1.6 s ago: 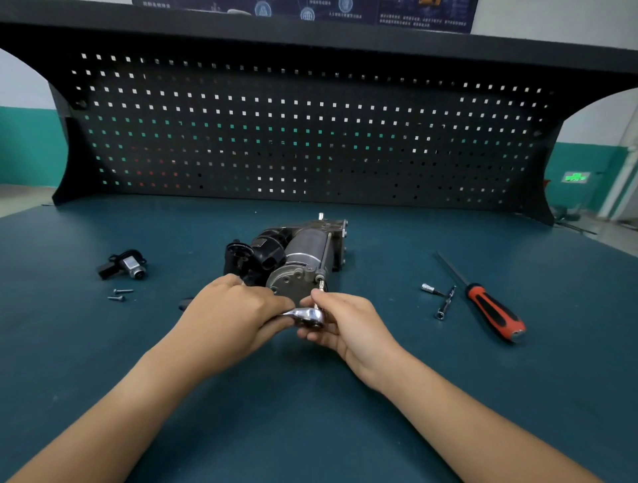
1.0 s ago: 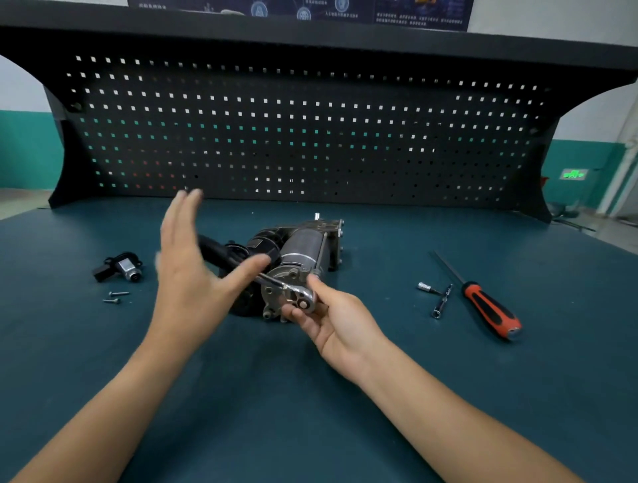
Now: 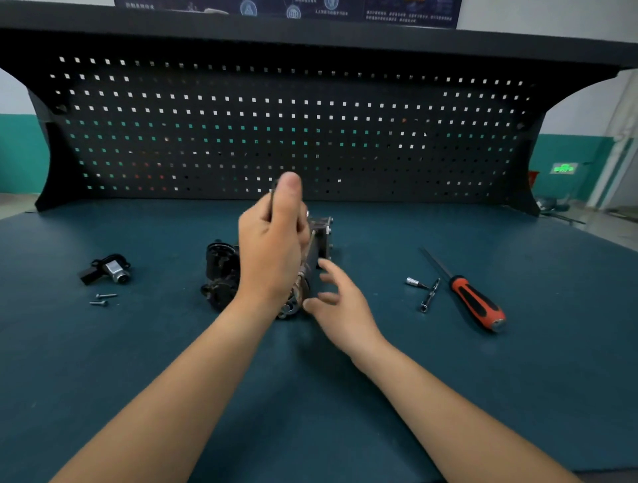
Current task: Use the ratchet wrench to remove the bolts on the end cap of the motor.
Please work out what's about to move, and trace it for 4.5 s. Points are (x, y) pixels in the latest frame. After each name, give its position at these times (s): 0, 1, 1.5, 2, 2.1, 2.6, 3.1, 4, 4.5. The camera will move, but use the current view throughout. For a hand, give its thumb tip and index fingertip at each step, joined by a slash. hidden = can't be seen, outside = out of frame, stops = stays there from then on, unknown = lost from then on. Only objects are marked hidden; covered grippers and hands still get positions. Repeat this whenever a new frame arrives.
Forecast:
ratchet wrench with black handle: (282, 239) (238, 267) (298, 238) (232, 259) (268, 244) (237, 258) (256, 241) (311, 268) (321, 276)
left hand: (281, 170)/(291, 222) (193, 200)/(214, 226) (327, 211)/(319, 203) (211, 202)/(220, 213) (288, 205)/(284, 196) (232, 214)/(228, 210) (264, 240)/(270, 251) (317, 282)/(313, 285) (323, 285)/(313, 293)
right hand: (302, 302)/(306, 264) (305, 299)/(309, 243) (288, 284)/(286, 302) (289, 287)/(283, 291) (287, 289)/(284, 293) (290, 286)/(275, 290) (293, 283)/(282, 292) (294, 293)/(292, 299) (290, 291)/(286, 293)

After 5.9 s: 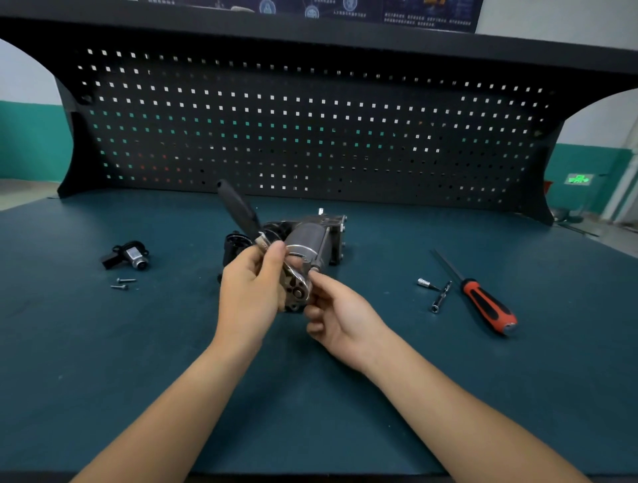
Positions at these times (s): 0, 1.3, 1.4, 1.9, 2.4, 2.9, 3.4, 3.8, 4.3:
ratchet wrench with black handle: (262, 241) (287, 240) (342, 275) (268, 241) (251, 251) (272, 234) (362, 285) (261, 245) (248, 257)
left hand: (276, 239)/(290, 257) (312, 265)/(316, 267) (328, 289)/(330, 283) (302, 260)/(302, 262) (263, 241)/(275, 247) (281, 234)/(285, 233) (369, 290)/(382, 274) (279, 243)/(281, 231) (254, 244)/(261, 246)
right hand: (303, 273)/(302, 281) (308, 281)/(315, 293) (311, 286)/(319, 294) (305, 281)/(315, 293) (304, 274)/(312, 287) (304, 275)/(314, 292) (321, 292)/(326, 298) (306, 280)/(312, 294) (305, 278)/(312, 295)

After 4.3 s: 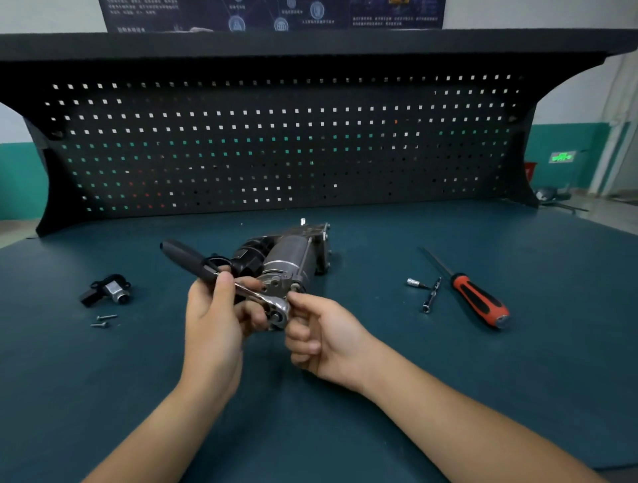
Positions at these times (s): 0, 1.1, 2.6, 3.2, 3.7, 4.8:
ratchet wrench with black handle: (223, 282) (286, 245) (331, 279) (328, 279) (262, 246) (230, 266)
left hand: (228, 266)/(236, 268) (286, 258)/(293, 263) (307, 282)/(308, 274) (307, 283)/(311, 273) (277, 259)/(276, 263) (256, 266)/(259, 268)
right hand: (286, 295)/(293, 313) (287, 301)/(306, 308) (285, 287)/(276, 284) (288, 291)/(278, 285) (282, 279)/(274, 285) (284, 277)/(270, 284)

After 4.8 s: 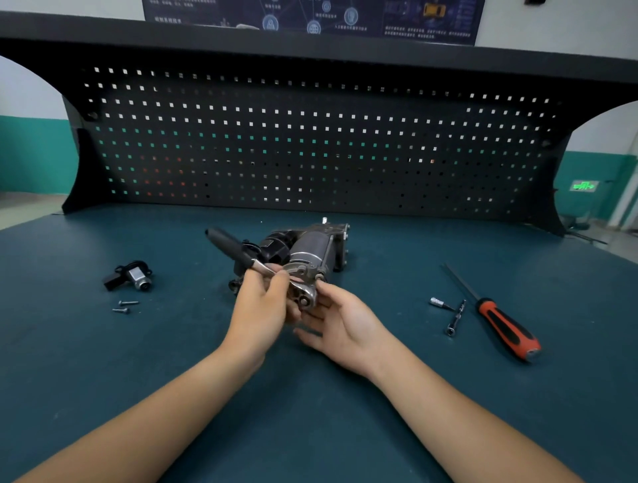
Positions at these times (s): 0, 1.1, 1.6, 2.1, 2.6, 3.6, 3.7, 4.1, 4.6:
ratchet wrench with black handle: (259, 267) (272, 257) (309, 260) (262, 264) (376, 292) (349, 263) (376, 301) (253, 279) (372, 301)
left hand: (285, 270)/(288, 272) (299, 266)/(299, 279) (314, 274)/(310, 277) (246, 234)/(260, 241) (402, 290)/(396, 263) (375, 281)/(372, 269) (403, 314)/(395, 286) (224, 251)/(242, 255) (391, 304)/(394, 279)
right hand: (310, 284)/(297, 289) (311, 285)/(298, 291) (309, 287)/(301, 293) (310, 285)/(304, 290) (314, 297)/(335, 294) unknown

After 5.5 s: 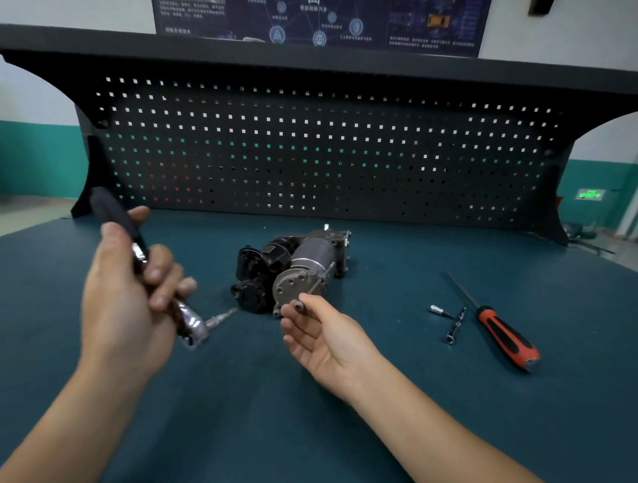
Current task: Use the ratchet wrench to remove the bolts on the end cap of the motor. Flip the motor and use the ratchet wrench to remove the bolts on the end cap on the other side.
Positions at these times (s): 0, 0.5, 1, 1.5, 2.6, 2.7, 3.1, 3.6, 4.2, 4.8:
ratchet wrench with black handle: (150, 271) (37, 293) (49, 307) (53, 307) (228, 310) (227, 332) (232, 346) stops
long steel bolt: (317, 283) (239, 355) (157, 302) (159, 300) (149, 301) stops
left hand: (107, 215)/(143, 208) (2, 257)/(21, 259) (2, 268)/(23, 275) (9, 272)/(33, 276) (262, 316)/(236, 309) (259, 348)/(240, 326) (261, 363)/(258, 331) (283, 262)/(258, 239) (300, 291)/(281, 245) (281, 308)/(278, 267)
right hand: (294, 295)/(290, 305) (201, 383)/(199, 412) (156, 319)/(157, 320) (160, 315)/(153, 320) (333, 276)/(333, 277) (321, 280)/(322, 271) (322, 279)/(319, 271) (363, 256)/(357, 265) (330, 238)/(334, 242) (339, 270)/(359, 261)

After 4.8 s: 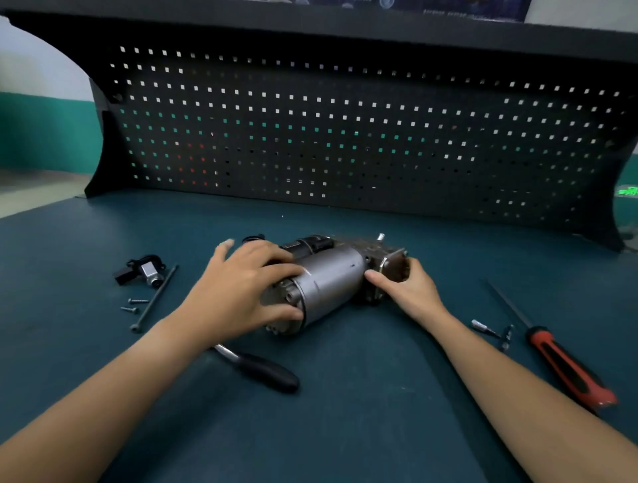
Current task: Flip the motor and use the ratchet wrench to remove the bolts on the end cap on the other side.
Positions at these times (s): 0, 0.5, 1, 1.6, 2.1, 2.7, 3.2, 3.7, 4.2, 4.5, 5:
silver and black motor assembly: (321, 279) (318, 280) (320, 283) (323, 280) (339, 249) (319, 245) (315, 243) (308, 243) (303, 248) (308, 263) (321, 265)
left hand: (300, 318)/(299, 269) (289, 306)/(284, 262) (304, 336)/(273, 246) (305, 329)/(277, 258) (312, 246)/(273, 227) (293, 204)/(271, 218) (284, 225)/(289, 198) (277, 228)/(286, 196) (266, 231)/(262, 215) (269, 256)/(267, 237) (295, 273)/(299, 238)
right hand: (365, 272)/(387, 262) (370, 277)/(389, 277) (370, 280)/(393, 282) (375, 272)/(398, 273) (369, 198)/(426, 166) (351, 192)/(395, 172) (348, 185)/(381, 177) (321, 185)/(337, 187) (287, 201)/(298, 204) (281, 217)/(296, 211) (322, 242)/(317, 237)

